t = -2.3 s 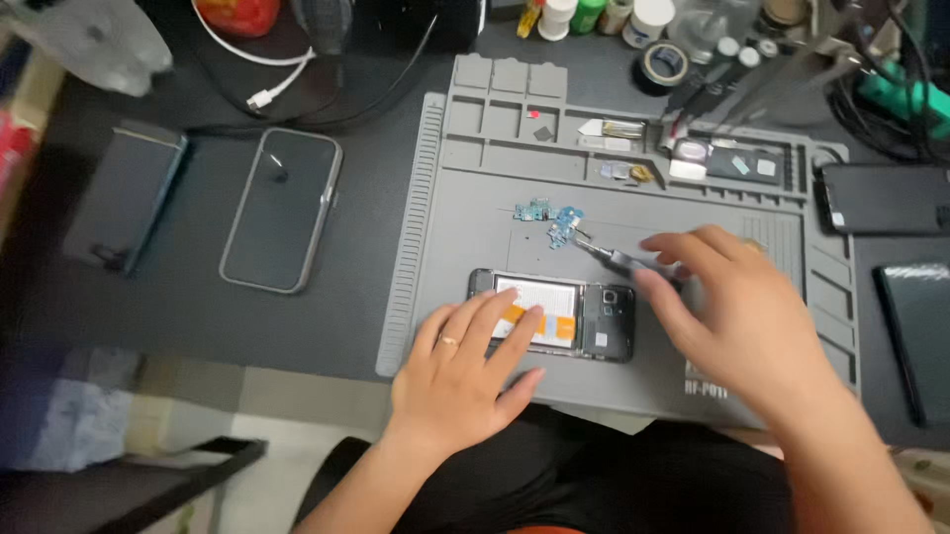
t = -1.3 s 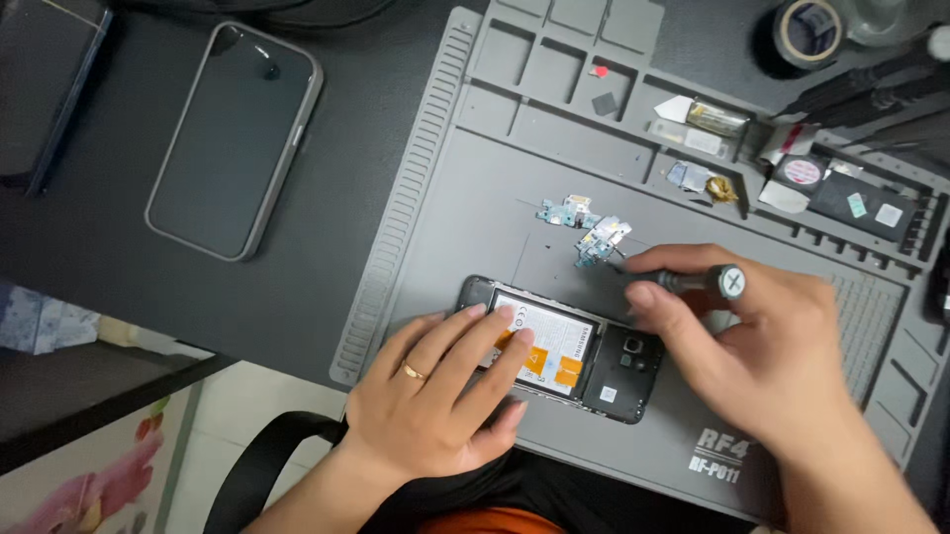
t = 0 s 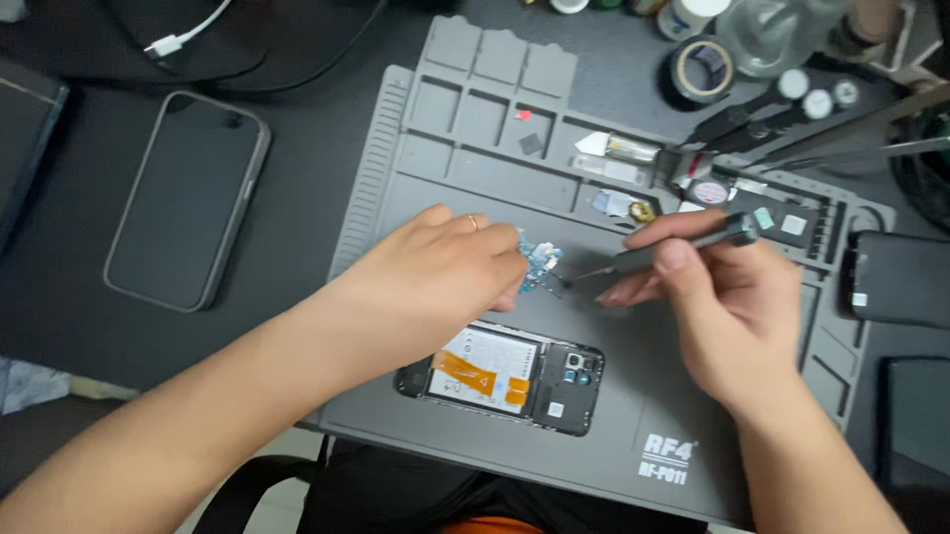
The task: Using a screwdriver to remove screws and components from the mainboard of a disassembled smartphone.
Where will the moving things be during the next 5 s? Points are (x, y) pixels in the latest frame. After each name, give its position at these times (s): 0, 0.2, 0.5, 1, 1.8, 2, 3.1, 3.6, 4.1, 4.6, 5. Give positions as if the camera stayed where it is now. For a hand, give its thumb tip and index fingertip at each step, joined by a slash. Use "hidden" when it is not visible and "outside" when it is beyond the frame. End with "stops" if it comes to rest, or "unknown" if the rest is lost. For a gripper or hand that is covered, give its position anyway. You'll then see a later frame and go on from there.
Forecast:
gray precision screwdriver: (675, 249) (719, 231) (810, 248) (829, 312) (747, 301) (722, 268) hidden hidden (811, 323) (802, 298) (779, 291)
left hand: (501, 296)/(485, 315) (618, 286)/(596, 279) (640, 274)/(642, 212) (663, 306)/(686, 220) (607, 311)/(618, 235) (612, 289)/(626, 215) (614, 268)/(626, 223) (608, 260)/(617, 214) (613, 289)/(618, 234) (620, 323)/(622, 269) (622, 322)/(613, 273)
right hand: (667, 249)/(635, 251) (722, 240)/(678, 229) (787, 272)/(758, 234) (826, 344)/(792, 294) (722, 324)/(659, 291) (694, 296)/(667, 255) unknown

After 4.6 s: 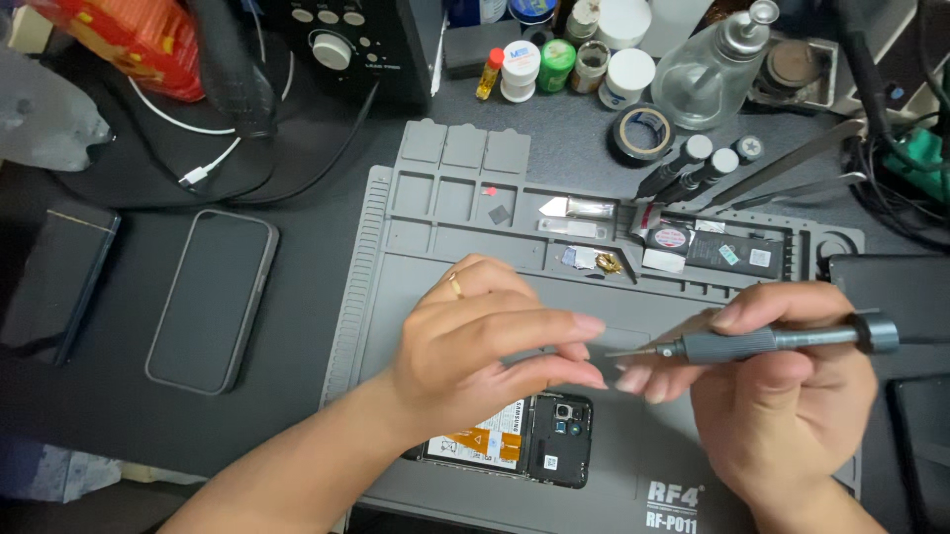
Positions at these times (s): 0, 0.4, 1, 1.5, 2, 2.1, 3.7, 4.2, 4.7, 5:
gray precision screwdriver: (757, 343) (731, 339) (724, 345) (720, 347) (718, 349) (715, 351) hidden (784, 378) (722, 363) (707, 363)
left hand: (602, 378)/(589, 331) (605, 377)/(581, 335) (602, 374)/(581, 331) (601, 372)/(581, 334) (602, 372)/(584, 335) (604, 371)/(586, 335) (601, 342)/(591, 322) (599, 361)/(584, 333) (603, 368)/(582, 334) (603, 369)/(582, 333)
right hand: (788, 371)/(734, 328) (748, 371)/(700, 332) (725, 377)/(675, 343) (714, 377)/(666, 342) (710, 379)/(664, 344) (707, 380)/(659, 342) outside/(678, 507) (763, 407)/(718, 361) (709, 386)/(667, 346) (691, 385)/(653, 344)

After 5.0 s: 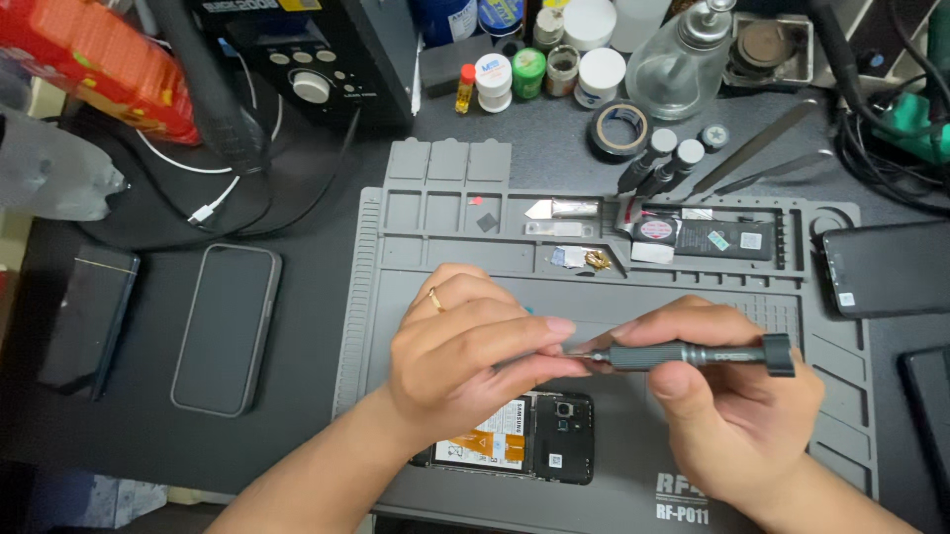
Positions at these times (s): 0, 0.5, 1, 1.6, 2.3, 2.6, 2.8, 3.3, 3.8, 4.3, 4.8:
gray precision screwdriver: (683, 356) (682, 358) (664, 349) (662, 346) (659, 345) (659, 348) (655, 348) (662, 305) (726, 440) (672, 513) (651, 520)
left hand: (585, 369)/(555, 335) (583, 365)/(557, 336) (574, 360)/(550, 330) (574, 356)/(555, 326) (581, 363)/(562, 331) (581, 365)/(562, 333) (581, 369)/(563, 333) (509, 413)/(515, 292) (513, 480)/(509, 429) (526, 514)/(523, 453) (541, 510)/(537, 448)
right hand: (665, 379)/(633, 340) (664, 379)/(632, 342) (643, 371)/(611, 334) (634, 364)/(606, 332) (628, 363)/(608, 334) (629, 364)/(607, 336) (627, 366)/(605, 337) (628, 316)/(616, 299) (713, 457)/(683, 421) (660, 521)/(640, 489) (622, 520)/(610, 490)

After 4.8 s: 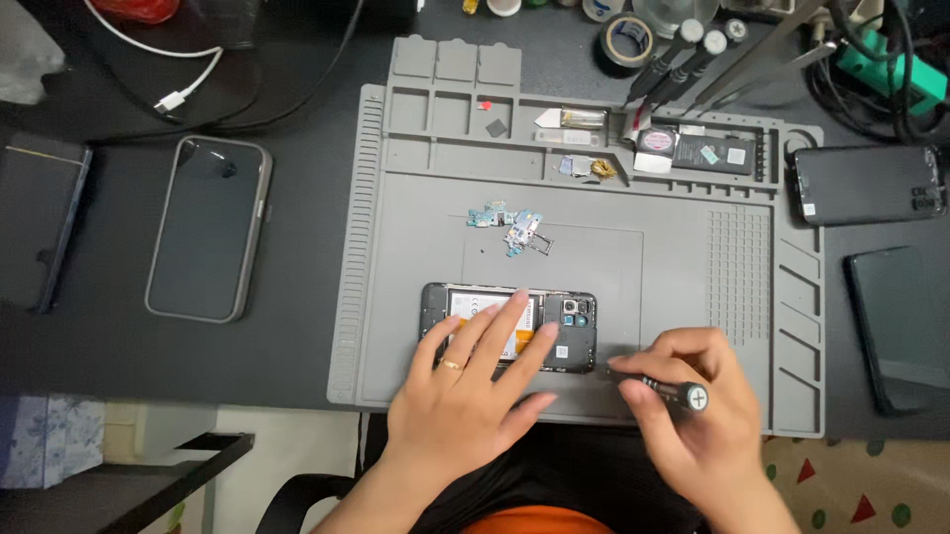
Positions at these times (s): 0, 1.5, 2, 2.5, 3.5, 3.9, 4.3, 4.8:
gray precision screwdriver: (659, 387) (671, 369) (630, 351) (642, 358) (603, 394) stops
left hand: (553, 394)/(553, 336) (550, 396)/(553, 338) (551, 391)/(544, 327) (541, 376)/(533, 342) (530, 389)/(519, 395) (530, 385)/(521, 390) (533, 393)/(523, 393) (538, 405)/(521, 397)
right hand: (634, 389)/(620, 369) (635, 374)/(644, 359) (613, 356)/(613, 345) (623, 361)/(622, 347) (588, 402)/(585, 388) (585, 407)/(585, 386) (585, 408)/(583, 389) (595, 414)/(587, 392)

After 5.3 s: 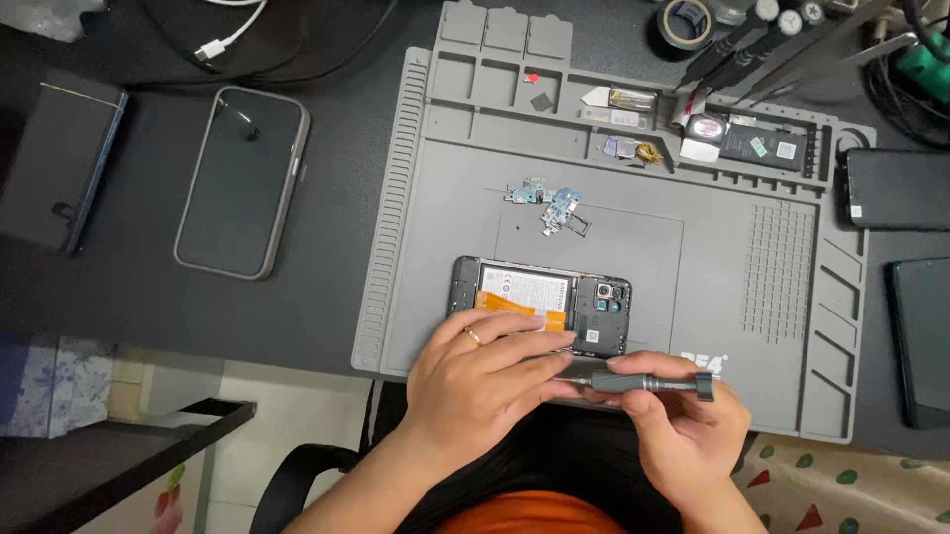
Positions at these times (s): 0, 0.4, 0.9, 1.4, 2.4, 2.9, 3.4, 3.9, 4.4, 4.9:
gray precision screwdriver: (641, 383) (645, 381) (653, 380) (649, 381) (741, 333) (632, 383) (634, 381) (622, 324) (530, 260) (550, 250)
left hand: (568, 381)/(568, 363) (577, 389)/(569, 360) (575, 377)/(564, 363) (568, 371)/(564, 372) (589, 377)/(563, 332) (558, 390)/(521, 321) (562, 395)/(517, 325) (443, 374)/(401, 293) (404, 330)/(393, 287) (394, 329)/(395, 286)
right hand: (632, 399)/(620, 376) (639, 399)/(624, 374) (647, 394)/(635, 372) (642, 392)/(631, 371) (735, 338)/(718, 329) (606, 385)/(614, 372) (618, 387)/(623, 377) (610, 335)/(610, 320) (515, 269)/(520, 255) (538, 256)/(543, 251)

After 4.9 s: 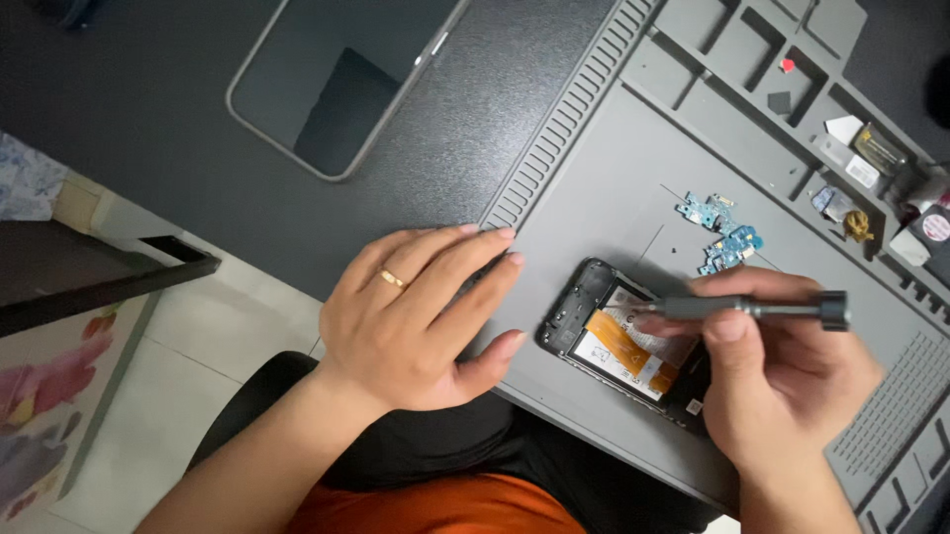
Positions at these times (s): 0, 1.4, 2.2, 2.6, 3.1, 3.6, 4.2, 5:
gray precision screwdriver: (730, 309) hidden hidden (550, 375) (654, 352) (780, 323) (791, 286) (796, 270)
left hand: (515, 338)/(517, 269) (526, 340)/(537, 275) (510, 308)/(522, 269) (555, 355)/(560, 309) (566, 365)/(565, 321) (584, 401)/(600, 313) (581, 432)/(580, 331) (581, 429)/(577, 328)
right hand: (721, 315)/(706, 298) (627, 379)/(626, 358) (610, 331)/(594, 335) (619, 337)/(613, 348) (632, 339)/(623, 360) (719, 343)/(756, 335) (752, 272)/(754, 274) (762, 258)/(760, 260)

